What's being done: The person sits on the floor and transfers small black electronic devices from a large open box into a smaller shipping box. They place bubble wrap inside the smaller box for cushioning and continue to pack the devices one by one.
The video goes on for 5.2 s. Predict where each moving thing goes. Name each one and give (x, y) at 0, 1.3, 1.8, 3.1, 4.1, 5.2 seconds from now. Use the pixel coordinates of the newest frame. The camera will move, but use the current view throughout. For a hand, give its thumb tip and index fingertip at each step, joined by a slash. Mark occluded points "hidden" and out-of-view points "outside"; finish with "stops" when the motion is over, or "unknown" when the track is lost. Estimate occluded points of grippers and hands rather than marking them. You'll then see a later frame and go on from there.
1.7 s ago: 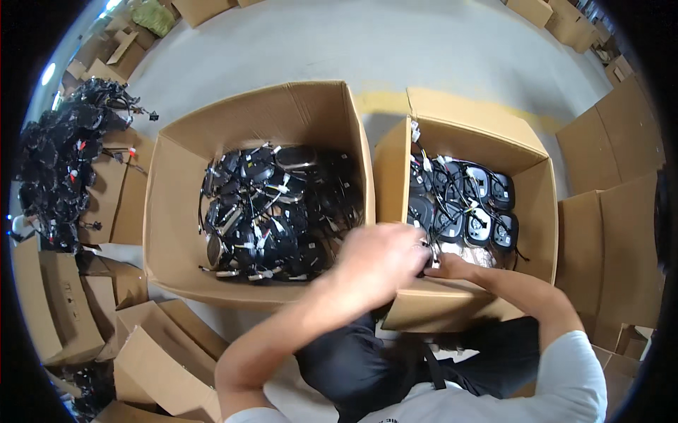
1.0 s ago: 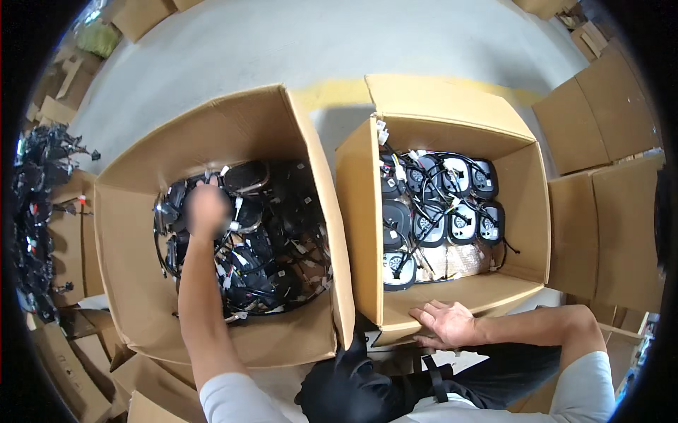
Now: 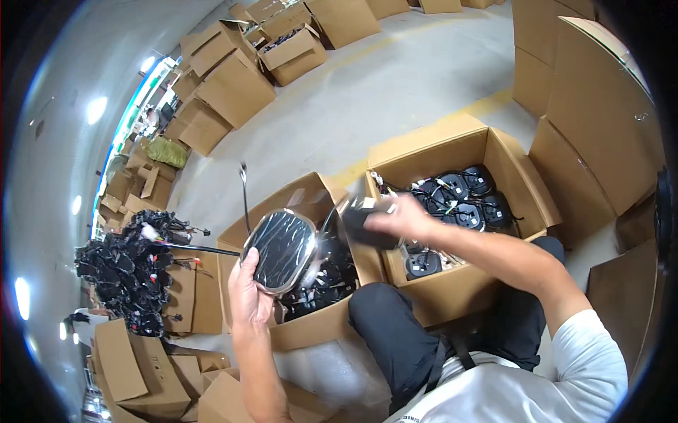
black chrome-rimmed device with cables: (281, 251) (378, 198) (439, 210) hidden hidden hidden
black chrome-rimmed device with cables: (369, 222) (399, 203) (447, 241) (459, 251) stops
black chrome-rimmed device with cables: hidden hidden hidden (272, 259) (380, 229) (439, 191)
black chrome-rimmed device with cables: hidden hidden hidden hidden (435, 195) (452, 195)
left hand: (257, 248)/(267, 236) (356, 172)/(388, 175) (430, 228)/(431, 209) (235, 239)/(251, 251) (381, 215)/(395, 188) (420, 189)/(420, 177)
right hand: (374, 227)/(377, 212) (426, 211)/(417, 195) (456, 234)/(448, 224) (377, 233)/(375, 216) (400, 89)/(402, 138) (477, 208)/(467, 205)

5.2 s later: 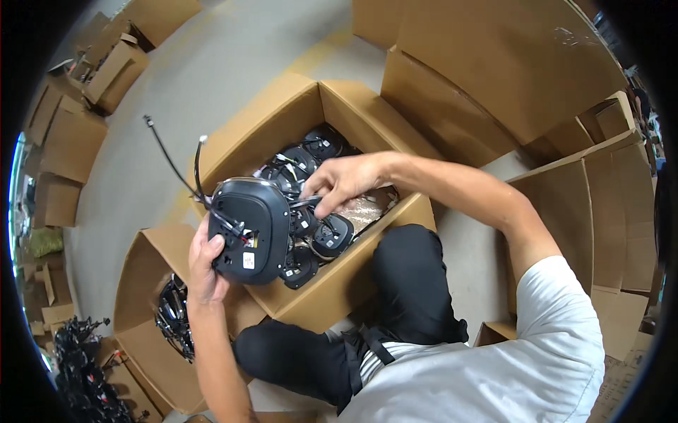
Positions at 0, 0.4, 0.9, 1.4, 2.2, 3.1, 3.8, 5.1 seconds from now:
black chrome-rimmed device with cables: (249, 231) (354, 215) (368, 205) (366, 206) (366, 206) (366, 206) (366, 206) hidden
bubble wrap sheet: hidden hidden hidden hidden hidden hidden (313, 365) (242, 213)
left hand: (226, 238)/(230, 204) (355, 215)/(354, 198) (365, 218)/(357, 197) (242, 209)/(226, 208) (284, 226)/(266, 227) (191, 235)/(186, 225) (311, 387)/(313, 386) (266, 251)/(224, 229)
right hand: (318, 212)/(306, 207) (377, 177)/(377, 172) (379, 173)/(385, 171) (379, 169)/(388, 170) (382, 170)/(391, 171) (387, 159)/(392, 160) (382, 170)/(385, 164) (291, 101)/(285, 69)

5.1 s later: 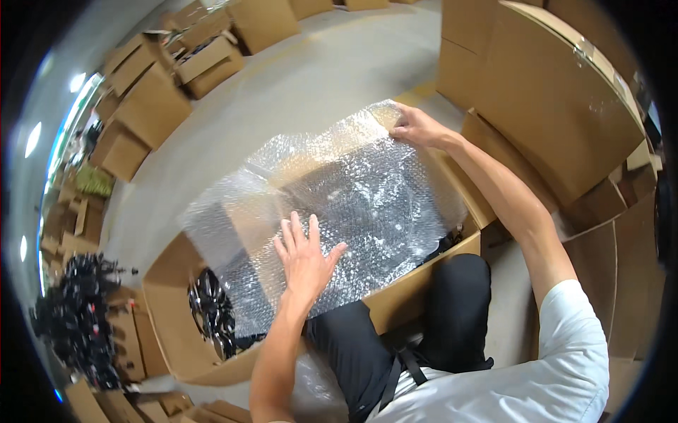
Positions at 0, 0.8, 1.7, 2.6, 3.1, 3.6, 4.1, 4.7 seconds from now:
bubble wrap sheet: (328, 211) (370, 221) (376, 221) stops
black chrome-rimmed device with cables: hidden hidden hidden (157, 294) (211, 299) (252, 314) (329, 320) (303, 291)
black chrome-rimmed device with cables: hidden hidden hidden (203, 303) (309, 263) (360, 251) (371, 299) (302, 259)
left hand: (341, 248)/(309, 219) (346, 251)/(335, 232) (225, 310)/(214, 294) (138, 317)/(143, 298) (186, 325)/(202, 293) (225, 342)/(232, 294) (301, 325)/(293, 290) (316, 321)/(280, 288)
right hand: (391, 133)/(388, 107) (418, 236)/(405, 206) (432, 240)/(443, 248) (319, 257)/(319, 239) (320, 279)/(307, 263) (372, 261)/(363, 220) (357, 254)/(332, 266) (330, 311)/(309, 254)

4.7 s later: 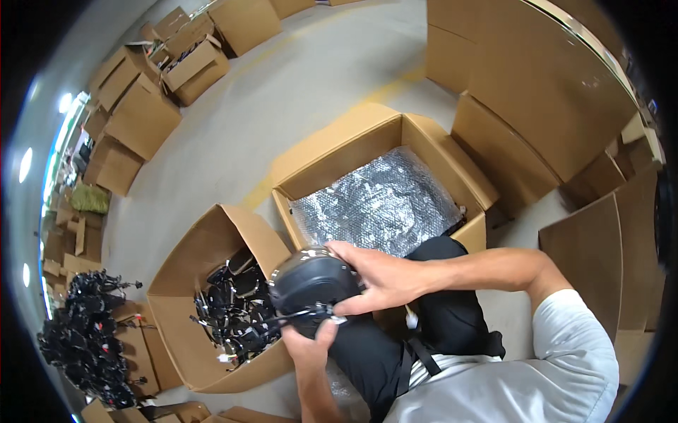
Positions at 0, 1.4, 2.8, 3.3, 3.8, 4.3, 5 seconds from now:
black chrome-rimmed device with cables: (314, 290) (316, 208) stops
black chrome-rimmed device with cables: hidden (283, 275) (352, 203) (343, 233) (292, 246) (325, 226) (360, 185)
black chrome-rimmed device with cables: hidden (249, 285) (251, 284) (231, 275) (244, 282) hidden hidden
left hand: (330, 320)/(289, 289) (282, 281)/(281, 279) (250, 282)/(244, 290) (232, 277)/(231, 275) (260, 302)/(261, 268) (316, 243)/(297, 223) (225, 285)/(225, 284)
right hand: (344, 308)/(316, 251) (401, 246)/(392, 232) (367, 168)/(368, 176) (338, 208)/(342, 202) (293, 214)/(290, 204) (332, 198)/(336, 175) (353, 182)/(357, 168)

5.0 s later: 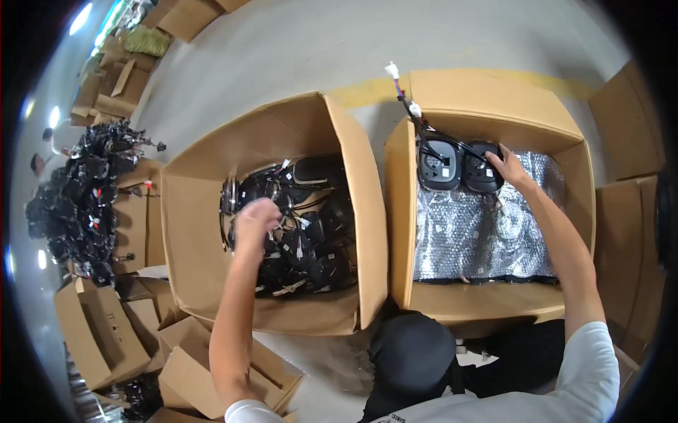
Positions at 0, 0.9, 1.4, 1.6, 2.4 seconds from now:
black chrome-rimmed device with cables: (316, 170) (301, 185) (302, 254) (479, 267) outside
left hand: (262, 211)/(262, 207) (317, 183)/(307, 198) (280, 229)/(279, 200) (315, 210)/(314, 197) (268, 245)/(269, 224)
right hand: (477, 158)/(484, 143) (536, 273)/(537, 263) (405, 263)/(396, 183) (499, 264)/(491, 209) (470, 381)/(477, 316)

